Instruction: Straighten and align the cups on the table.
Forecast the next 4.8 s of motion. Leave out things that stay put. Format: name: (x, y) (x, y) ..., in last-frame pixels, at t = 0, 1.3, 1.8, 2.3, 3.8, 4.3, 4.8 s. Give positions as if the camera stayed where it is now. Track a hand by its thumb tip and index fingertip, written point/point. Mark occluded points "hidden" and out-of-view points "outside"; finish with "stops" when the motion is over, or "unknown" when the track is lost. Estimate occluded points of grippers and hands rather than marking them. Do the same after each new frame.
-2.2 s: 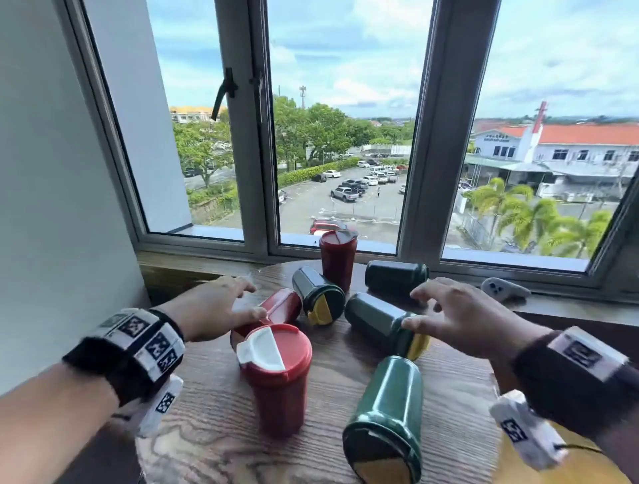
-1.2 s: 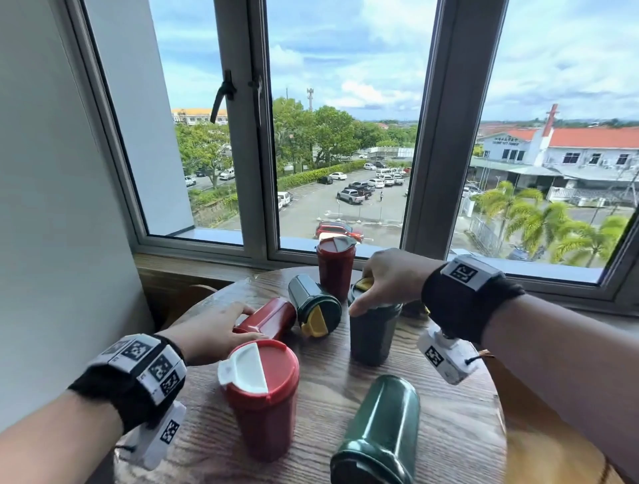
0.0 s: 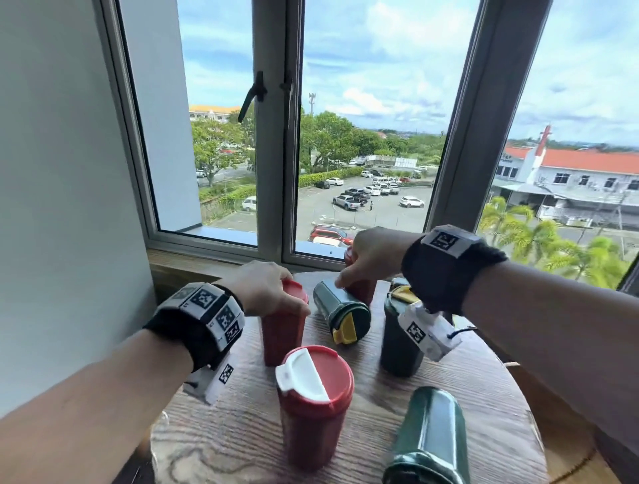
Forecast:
green cup with yellow lid flap: (429, 441) (429, 441) (429, 441) (429, 441) (429, 441) (403, 426) (385, 379)
right hand: (334, 283)/(367, 275) (315, 291)/(335, 276) (337, 266)/(360, 260) (439, 309)/(444, 284) unknown

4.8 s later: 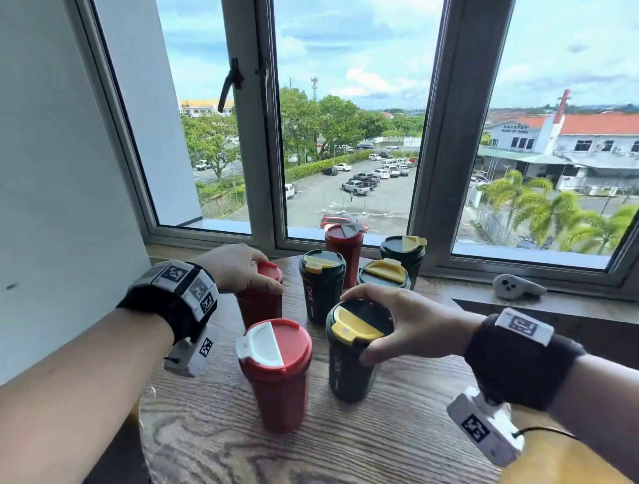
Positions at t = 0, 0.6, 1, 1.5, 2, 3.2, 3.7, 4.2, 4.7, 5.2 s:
red cup with white lid flap: (260, 297) (264, 299) (264, 299) (264, 299) (264, 299) (264, 299) (262, 293) (297, 290) (306, 287) (308, 288)
green cup with yellow lid flap: (323, 285) (323, 285) (324, 289) (320, 283) (300, 255) (306, 245) stops
green cup with yellow lid flap: (383, 277) (383, 277) (383, 277) (383, 277) (383, 277) (383, 277) (378, 299) (351, 278) (346, 279) (346, 279)
left hand: (286, 289)/(269, 268) (310, 269)/(276, 252) (353, 263)/(308, 249) (341, 266)/(317, 249) (302, 251)/(295, 236) (300, 238)/(285, 227) (263, 299)/(256, 267) (296, 292)/(287, 261) (309, 287)/(294, 261) (310, 286)/(290, 264)
right hand: (363, 361)/(342, 302) (355, 240)/(353, 227) (350, 245)/(348, 218) (340, 248)/(345, 230) (339, 251)/(337, 235) (344, 236)/(337, 217) (386, 300)/(364, 266) (348, 286)/(364, 268) (337, 283)/(361, 268) (336, 281)/(357, 264)

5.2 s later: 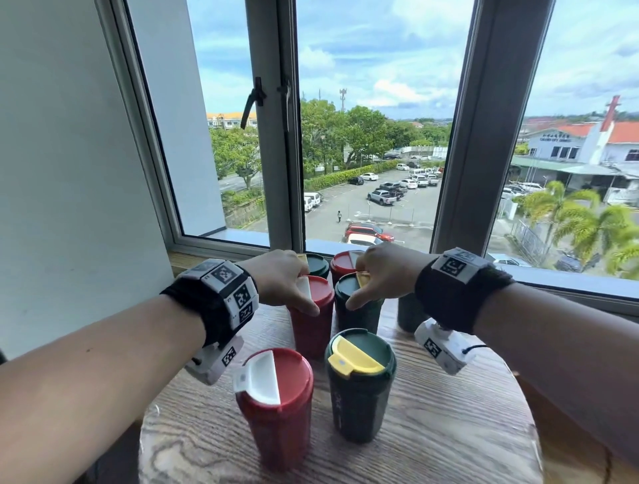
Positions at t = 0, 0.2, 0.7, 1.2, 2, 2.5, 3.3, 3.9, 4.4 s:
red cup with white lid flap: (277, 407) (277, 407) (282, 406) (283, 407) (308, 380) (318, 357) stops
red cup with white lid flap: (313, 316) (312, 300) stops
green cup with yellow lid flap: (410, 312) (410, 312) (410, 312) (410, 312) (410, 312) (410, 312) (410, 312) (417, 294) (455, 310)
green cup with yellow lid flap: (359, 384) (359, 384) (367, 386) (366, 390) (379, 369) (374, 352) (379, 339) stops
left hand: (319, 312)/(299, 286) (320, 304)/(307, 273) (306, 419)/(297, 347) (307, 420)/(293, 349) (322, 394)/(306, 329) (333, 359)/(308, 318) (341, 357)/(315, 306) (341, 347)/(323, 309) (329, 348)/(323, 309)
right hand: (346, 307)/(371, 288) (347, 290)/(353, 261) (363, 392)/(333, 340) (382, 400)/(331, 345) (373, 382)/(370, 324) (376, 358)/(392, 326) (380, 322)/(373, 295) (414, 296)/(415, 260) (439, 305)/(443, 253)

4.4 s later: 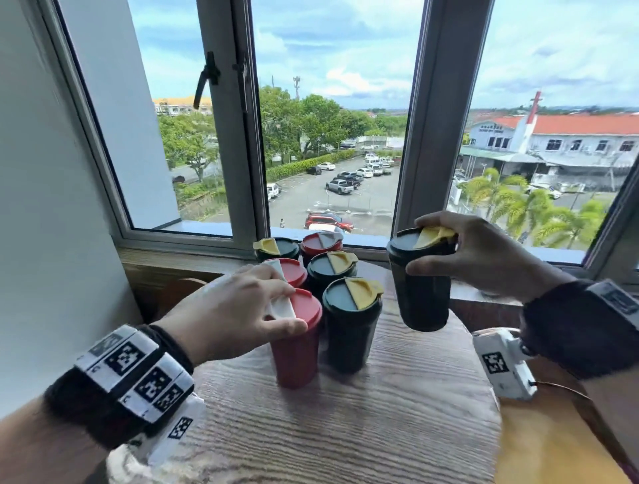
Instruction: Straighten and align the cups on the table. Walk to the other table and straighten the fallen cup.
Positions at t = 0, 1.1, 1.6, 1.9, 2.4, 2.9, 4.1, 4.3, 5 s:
green cup with yellow lid flap: (422, 278) (335, 373) (347, 374) (347, 374) (347, 374) hidden hidden hidden hidden
left hand: (309, 323)/(298, 288) (287, 333)/(294, 292) (259, 346)/(277, 298) unknown
right hand: (411, 272)/(410, 226) (296, 370)/(361, 315) (311, 401)/(396, 322) unknown

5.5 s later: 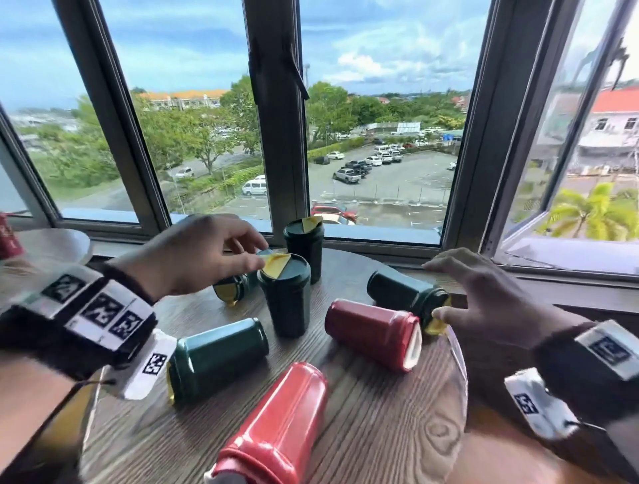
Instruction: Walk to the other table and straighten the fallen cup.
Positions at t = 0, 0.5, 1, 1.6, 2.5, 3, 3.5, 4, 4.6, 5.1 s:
green cup with yellow lid flap: (235, 285) (235, 285) (235, 285) (235, 285) (235, 285) (235, 285) (235, 285) (242, 266) (246, 270) (233, 268)
green cup with yellow lid flap: (407, 297) (404, 296) (402, 276) (369, 270) (354, 241) stops
red cup with white lid flap: (372, 333) (372, 333) (372, 333) (372, 333) (352, 305) (345, 320) stops
left hand: (268, 264)/(272, 250) (296, 290)/(293, 252) (297, 290)/(294, 256) (296, 289)/(294, 254) (297, 288)/(292, 257) (296, 290)/(281, 266) (251, 266)/(223, 254) (245, 275)/(221, 269) (258, 259)/(252, 236) (240, 317)/(242, 275)
right hand: (436, 326)/(423, 278) (415, 343)/(402, 282) (414, 307)/(403, 254) (368, 258)/(365, 224) (349, 304)/(349, 272) (311, 315)/(301, 265) (284, 298)/(289, 270) (281, 300)/(284, 270) (282, 301)/(282, 271) (286, 306)/(292, 277)

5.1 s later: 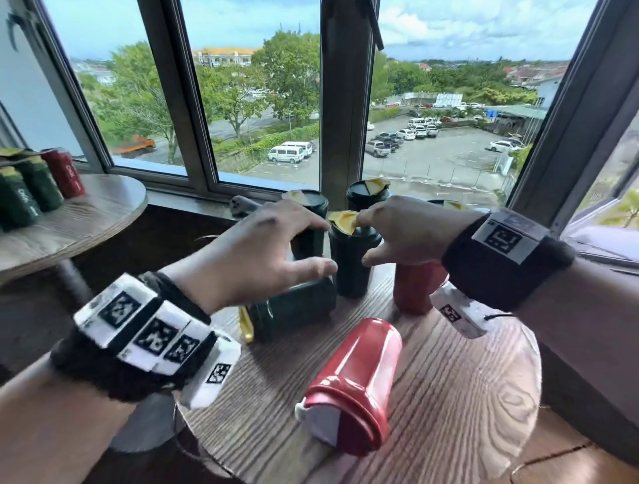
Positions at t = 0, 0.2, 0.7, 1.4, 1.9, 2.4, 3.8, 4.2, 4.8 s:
green cup with yellow lid flap: (289, 308) (289, 308) (289, 308) (289, 308) (289, 308) (271, 272) (291, 277) (289, 279) (293, 312)
red cup with white lid flap: (417, 286) (417, 286) (417, 286) (417, 286) (417, 286) (417, 286) (417, 286) (421, 270) (419, 296)
red cup with white lid flap: (351, 384) (351, 384) (363, 359) (336, 318) (332, 309) (332, 309) (332, 309) (332, 309) (338, 314)
left hand: (338, 263)/(331, 225) (406, 419)/(373, 324) (393, 422)/(377, 342) (380, 280)/(359, 277) (289, 257)/(290, 251) (286, 281)/(280, 247) (314, 264)/(319, 226) (300, 280)/(314, 225) (348, 324)/(351, 263)
right hand: (362, 262)/(366, 235) (363, 264)/(367, 236) (361, 257)/(365, 231) (365, 257)/(362, 231) (369, 259)/(363, 233) (368, 260)/(363, 233) (429, 270)/(396, 219) (424, 270)/(398, 224) (422, 296)/(407, 257)

